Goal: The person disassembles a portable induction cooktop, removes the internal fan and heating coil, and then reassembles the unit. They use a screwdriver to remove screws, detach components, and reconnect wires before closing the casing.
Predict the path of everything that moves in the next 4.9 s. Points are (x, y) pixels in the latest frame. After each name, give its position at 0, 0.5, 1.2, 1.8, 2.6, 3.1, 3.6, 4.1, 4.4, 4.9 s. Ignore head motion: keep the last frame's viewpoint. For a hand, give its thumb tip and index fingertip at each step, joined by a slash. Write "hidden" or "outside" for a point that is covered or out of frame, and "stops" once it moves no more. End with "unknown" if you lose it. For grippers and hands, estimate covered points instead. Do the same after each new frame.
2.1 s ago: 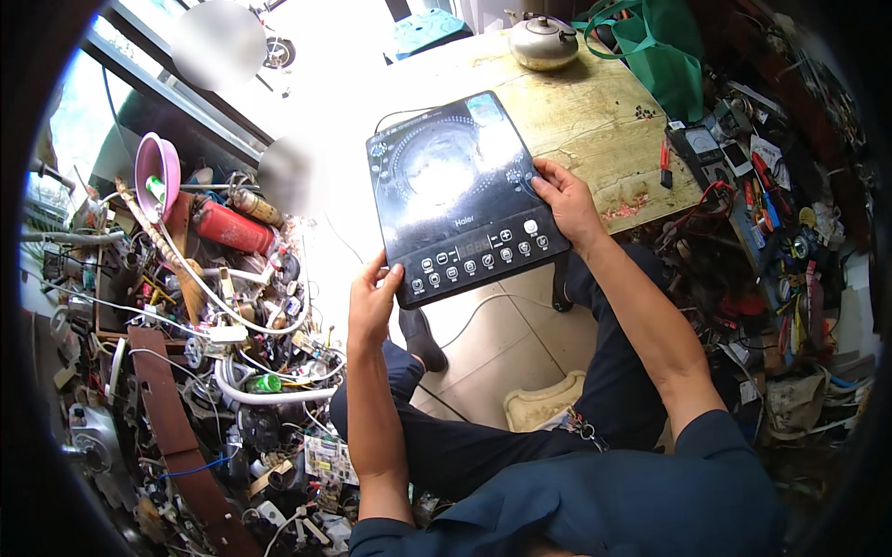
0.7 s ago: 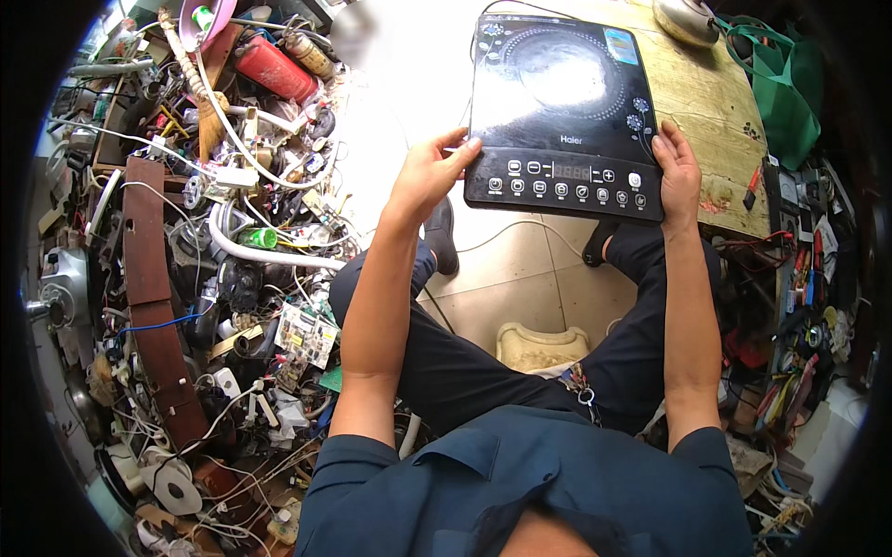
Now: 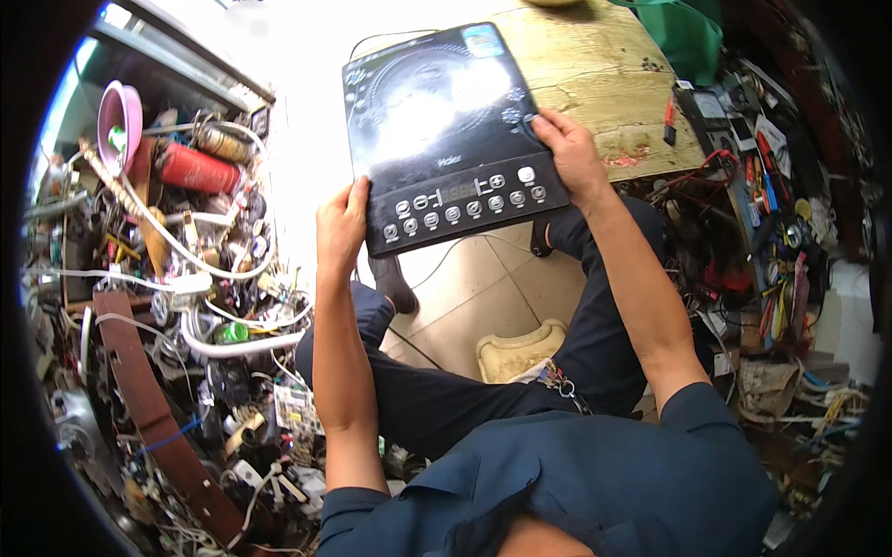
black induction cooktop: (449, 138) (438, 141) (435, 140) (443, 139) (494, 111) (494, 107) (501, 103) (498, 98) stops
left hand: (364, 179)/(369, 186) (342, 159)/(358, 178) (338, 157)/(346, 167) (347, 133)/(353, 156) (396, 98)/(395, 126) (398, 96)/(397, 125) (416, 108)/(403, 111) (409, 94)/(402, 98) (409, 98)/(399, 100) (405, 110)/(395, 109)
right hand: (536, 120)/(524, 115) (523, 122)/(523, 121) (517, 116)/(515, 116) (508, 78)/(507, 84) (563, 60)/(557, 62) (569, 51)/(561, 53) (579, 63)/(555, 62) (574, 61)/(555, 57) (577, 62)/(561, 56) (569, 63)/(558, 60)

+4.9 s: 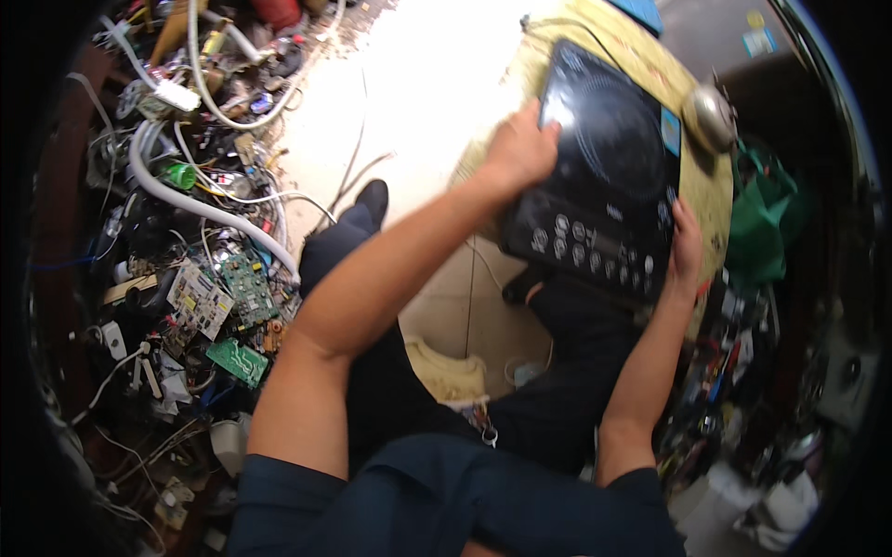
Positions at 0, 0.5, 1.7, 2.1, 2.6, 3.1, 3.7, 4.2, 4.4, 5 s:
black induction cooktop: (602, 170) (603, 175) (576, 177) (574, 176) (564, 168) (602, 181) stops
metal kettle: (709, 118) (709, 118) (709, 118) (709, 118) (709, 118) (702, 123) (710, 126) (718, 136) (691, 147) (652, 136)
left hand: (553, 123)/(536, 108) (554, 150)/(516, 159) (539, 78)/(533, 108) (550, 75)/(540, 102) (536, 66)/(522, 84) unknown
right hand: (676, 200)/(668, 187) (674, 240)/(651, 238) (675, 140)/(649, 145) (676, 140)/(651, 151) (691, 125)/(671, 145) (732, 140)/(737, 145) (751, 100)/(743, 106) (791, 114)/(780, 119) (776, 119)/(761, 121) (735, 98)/(720, 98)

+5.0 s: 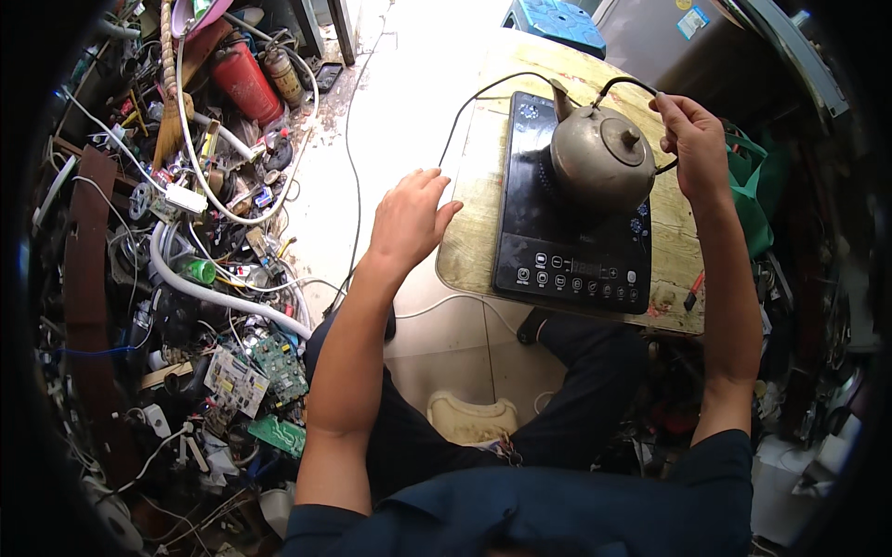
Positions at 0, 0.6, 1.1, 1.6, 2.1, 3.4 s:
black power cord with plug: (450, 136) (450, 136) (450, 136) (450, 136) (365, 207) (403, 156)
left hand: (456, 203)/(443, 181) (352, 175)/(345, 161) (278, 287)/(285, 292) (334, 322)/(328, 318) (330, 295)/(324, 291) (195, 197)/(186, 201)
right hand: (661, 95)/(648, 100) (607, 323)/(608, 303) (494, 394)/(494, 381) (472, 335)/(473, 332) (368, 269)/(356, 254) (380, 297)/(371, 277)

